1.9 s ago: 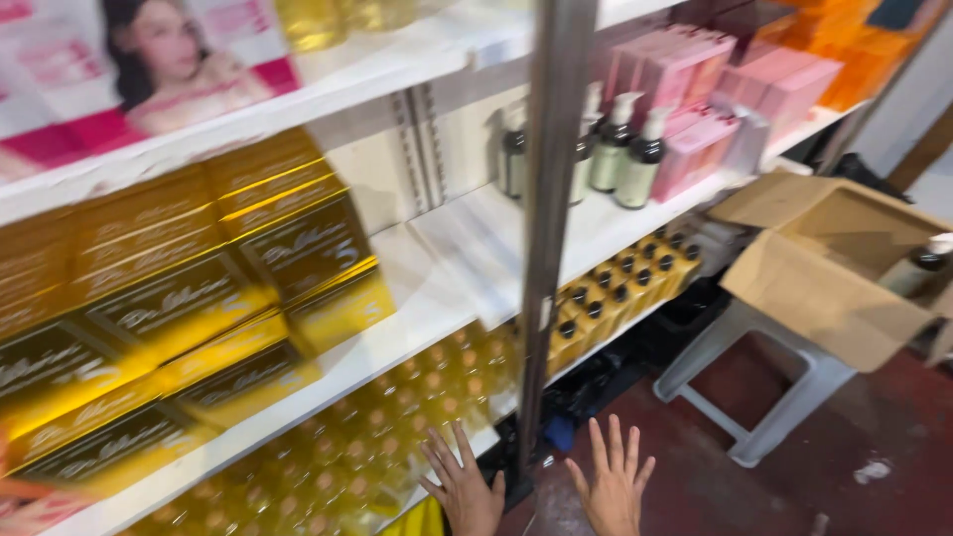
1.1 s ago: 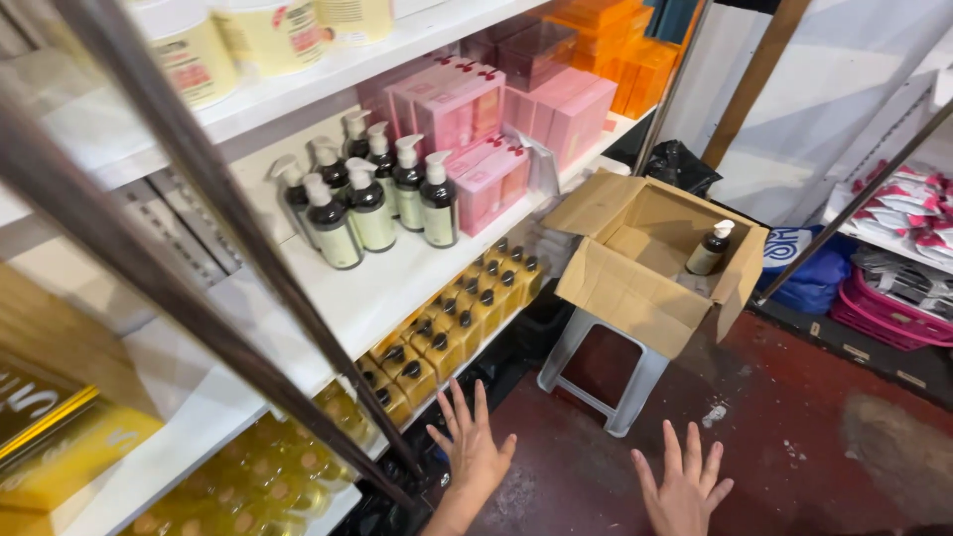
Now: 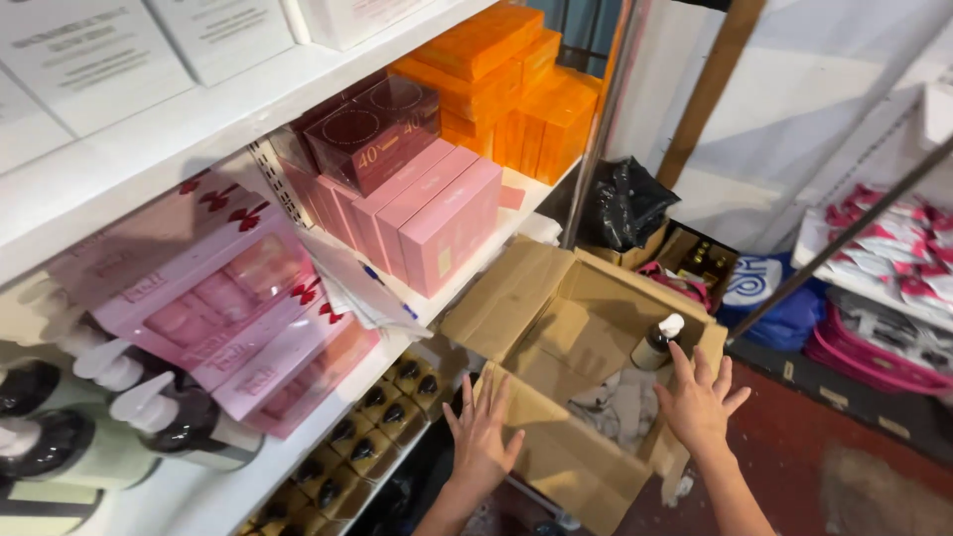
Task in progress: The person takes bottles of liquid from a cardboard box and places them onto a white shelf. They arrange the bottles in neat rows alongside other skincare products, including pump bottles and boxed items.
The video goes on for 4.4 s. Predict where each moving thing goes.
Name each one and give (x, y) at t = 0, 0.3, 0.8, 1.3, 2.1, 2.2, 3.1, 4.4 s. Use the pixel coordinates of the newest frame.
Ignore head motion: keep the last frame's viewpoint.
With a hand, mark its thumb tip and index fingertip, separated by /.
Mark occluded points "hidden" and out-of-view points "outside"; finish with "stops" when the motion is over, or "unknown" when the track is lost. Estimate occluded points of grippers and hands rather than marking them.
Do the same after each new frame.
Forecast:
dark pump bottle with pale green label: (655, 344) (642, 348) (631, 360) (563, 356) outside outside (78, 514) (78, 514)
left hand: (519, 438)/(502, 378) (556, 414)/(543, 360) (541, 430)/(515, 384) (520, 446)/(484, 395) outside outside outside outside
right hand: (654, 390)/(673, 346) (655, 356)/(652, 313) (647, 346)/(641, 327) (590, 353)/(577, 326) outside outside (116, 490)/(110, 422) (104, 488)/(109, 419)

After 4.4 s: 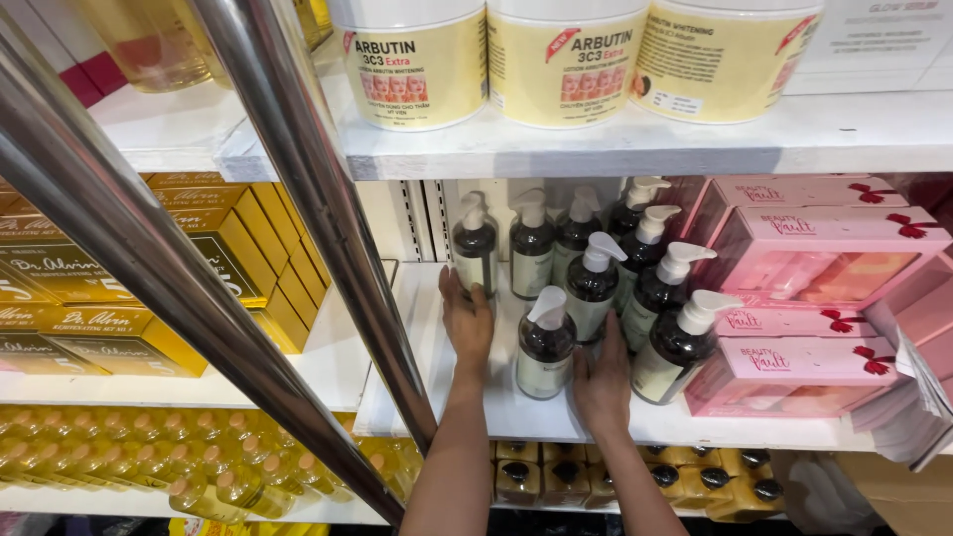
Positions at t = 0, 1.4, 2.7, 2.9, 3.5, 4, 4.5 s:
dark pump bottle with pale green label: (474, 253) (470, 240) (485, 223) stops
dark pump bottle with pale green label: (588, 292) (573, 281) (572, 273) (573, 271) (555, 263) (465, 274) (457, 272)
dark pump bottle with pale green label: (532, 250) (532, 250) (525, 228) stops
left hand: (484, 283)/(449, 269) (493, 268)/(448, 253) (533, 266)/(517, 268) (531, 265)/(519, 274) (536, 277)/(532, 264) (497, 285)/(444, 271) (482, 286)/(430, 282)
right hand: (577, 350)/(616, 310) (577, 337)/(602, 302) (577, 334)/(601, 295) (576, 331)/(601, 294) (582, 325)/(584, 299) (574, 326)/(589, 277) (563, 307)/(583, 257)

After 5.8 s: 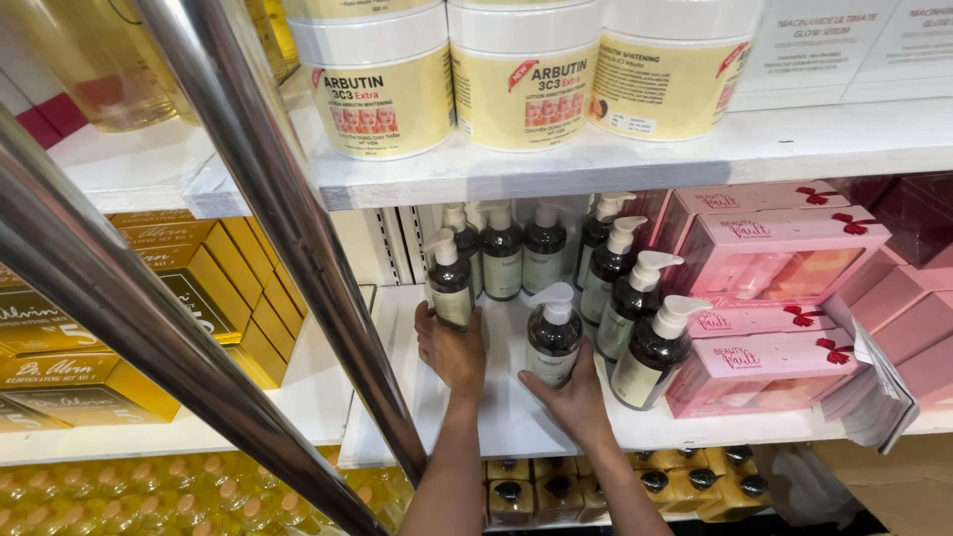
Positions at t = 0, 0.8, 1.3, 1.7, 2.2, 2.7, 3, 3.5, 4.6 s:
dark pump bottle with pale green label: (552, 342) (550, 335) (550, 330) (533, 313) (500, 282) stops
dark pump bottle with pale green label: (651, 356) (651, 356) (651, 356) (651, 356) (651, 356) (651, 356) (651, 356) (655, 357) (526, 354)
left hand: (482, 315)/(426, 305) (480, 313)/(423, 306) (482, 314)/(420, 303) (479, 315)/(432, 301) (476, 314)/(429, 298) (478, 309)/(429, 298) (485, 315)/(422, 299) (506, 346)/(476, 323) (536, 369)/(506, 330)
right hand: (523, 374)/(564, 333) (528, 374)/(577, 327) (531, 367)/(575, 325) (519, 348)/(555, 304) (486, 319)/(519, 285) (487, 324)/(525, 284) (530, 371)/(587, 341) (616, 375)/(683, 376) (603, 346)/(657, 335)

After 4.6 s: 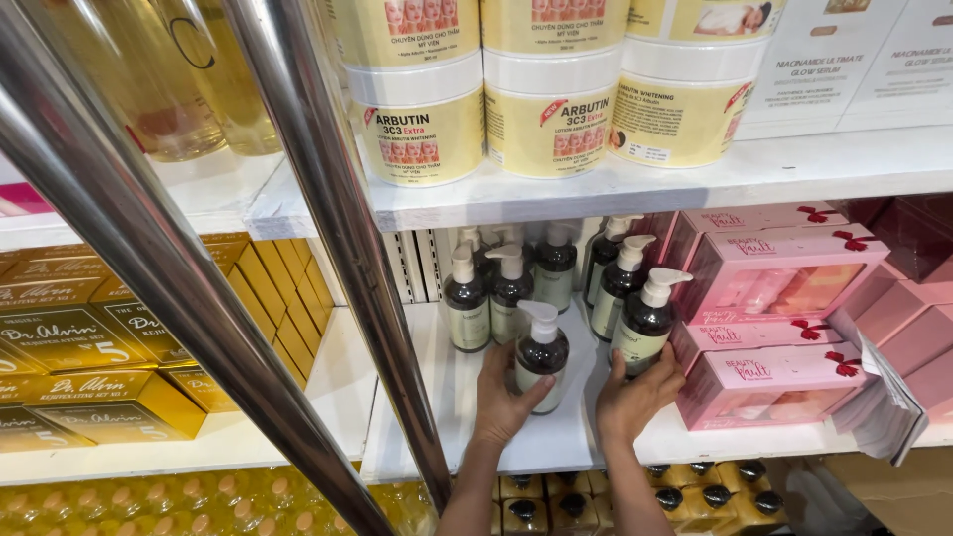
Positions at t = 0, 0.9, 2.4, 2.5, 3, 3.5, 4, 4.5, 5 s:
dark pump bottle with pale green label: (541, 365) (483, 339) (485, 343) (487, 344) (468, 342) stops
dark pump bottle with pale green label: (643, 328) (612, 327) (550, 297) stops
dark pump bottle with pale green label: (618, 292) (618, 292) (619, 295) (620, 296) (579, 330) (545, 349) (510, 340) (510, 332) (510, 332)
left hand: (551, 378)/(520, 342) (518, 346)/(468, 351) (517, 364)/(460, 344) (518, 374)/(463, 342) (499, 371)/(441, 348) (495, 370)/(440, 349) (490, 367)/(436, 348) (589, 408)/(584, 373) (583, 360)/(556, 319)
right hand: (614, 355)/(667, 343) (592, 353)/(638, 338) (594, 323)/(648, 315) (595, 325)/(649, 316) (573, 358)/(602, 325) (529, 385)/(569, 340) (520, 374)/(536, 333) (598, 322)/(632, 300) (583, 292)/(620, 272)

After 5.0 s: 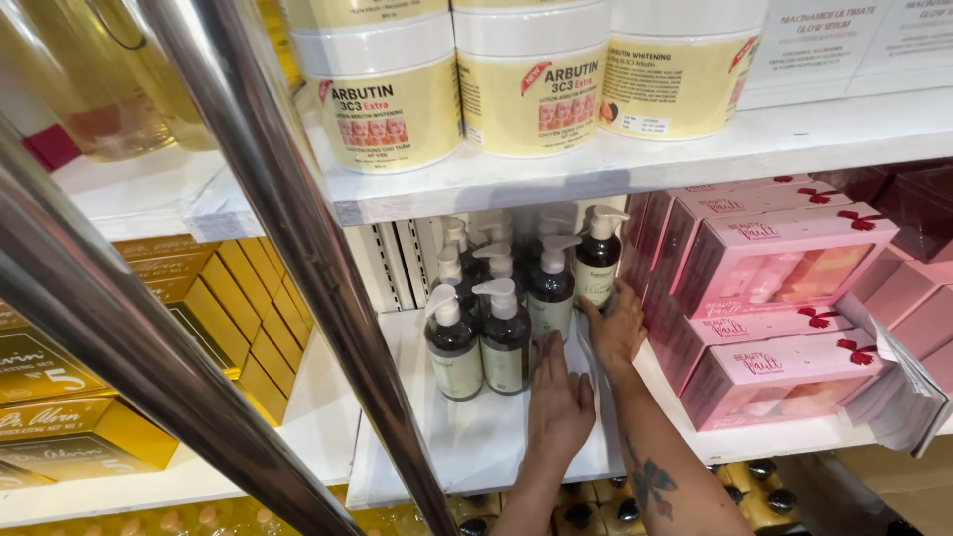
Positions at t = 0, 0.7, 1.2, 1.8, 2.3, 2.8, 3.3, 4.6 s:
dark pump bottle with pale green label: (503, 344) (503, 344) (503, 344) (505, 361) (500, 366) stops
dark pump bottle with pale green label: (597, 264) (604, 278) (603, 326) (583, 346) (574, 348) stops
left hand: (585, 377)/(553, 333) (581, 372)/(553, 333) (569, 374)/(555, 352) (528, 418)/(495, 387) (524, 418)/(482, 384) (523, 412)/(480, 382) (515, 418)/(478, 382) (512, 395)/(473, 379)
right hand: (581, 302)/(619, 279) (585, 312)/(632, 280) (579, 361)/(625, 338) (567, 386)/(603, 349) (560, 394)/(587, 371) (539, 415)/(535, 369) (523, 403)/(543, 364) (546, 382)/(597, 349)

